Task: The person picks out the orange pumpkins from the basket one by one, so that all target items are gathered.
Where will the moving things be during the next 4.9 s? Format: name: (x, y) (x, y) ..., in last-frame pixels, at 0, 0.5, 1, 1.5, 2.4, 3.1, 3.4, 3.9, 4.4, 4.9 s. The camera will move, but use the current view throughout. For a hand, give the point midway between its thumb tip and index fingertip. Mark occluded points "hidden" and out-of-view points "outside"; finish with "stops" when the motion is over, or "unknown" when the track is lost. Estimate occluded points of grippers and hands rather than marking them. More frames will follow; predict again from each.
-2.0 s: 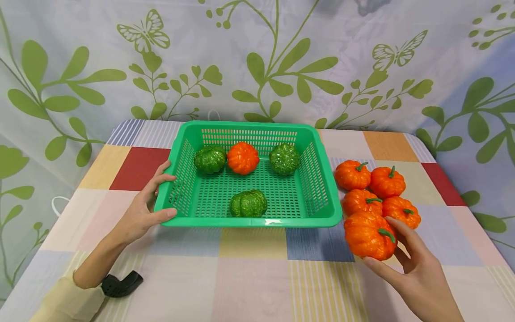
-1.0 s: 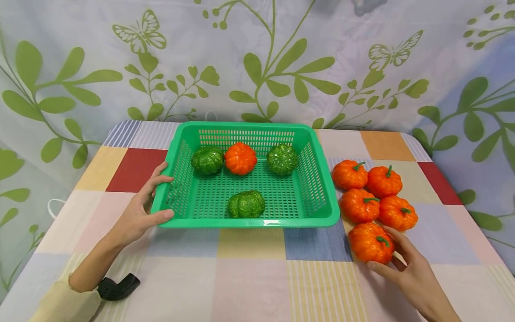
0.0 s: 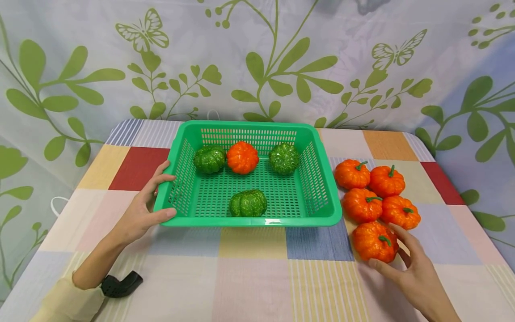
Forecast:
right hand: (384, 240) (387, 236) (370, 223) (332, 202) (258, 151) (236, 154) (236, 152) (240, 154) stops

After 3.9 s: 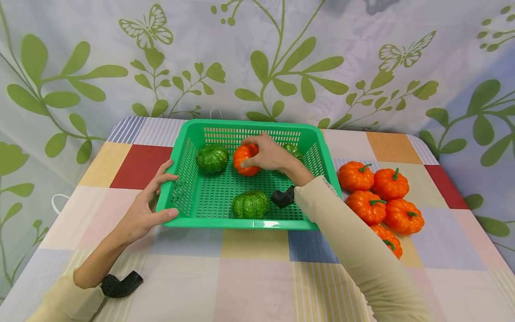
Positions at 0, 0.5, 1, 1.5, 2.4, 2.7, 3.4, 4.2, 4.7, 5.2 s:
orange pumpkin: (247, 160) (248, 161) (248, 160) (246, 155) (243, 152) (242, 152) (259, 164) (287, 183) (302, 193) (313, 202)
right hand: (243, 154) (246, 156) (244, 154) (245, 151) (246, 150) (246, 150) (263, 165) (287, 184) (304, 186) (316, 201)

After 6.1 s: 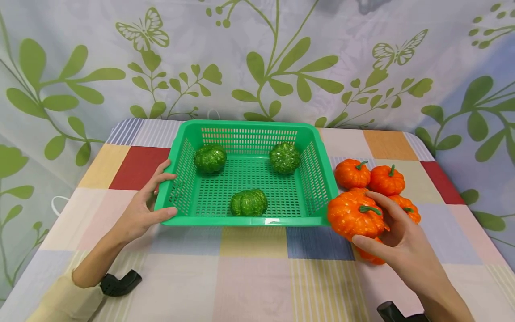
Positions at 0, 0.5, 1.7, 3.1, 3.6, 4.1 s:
orange pumpkin: (356, 216) (386, 224) hidden (420, 250) stops
right hand: (363, 214) (400, 223) unknown

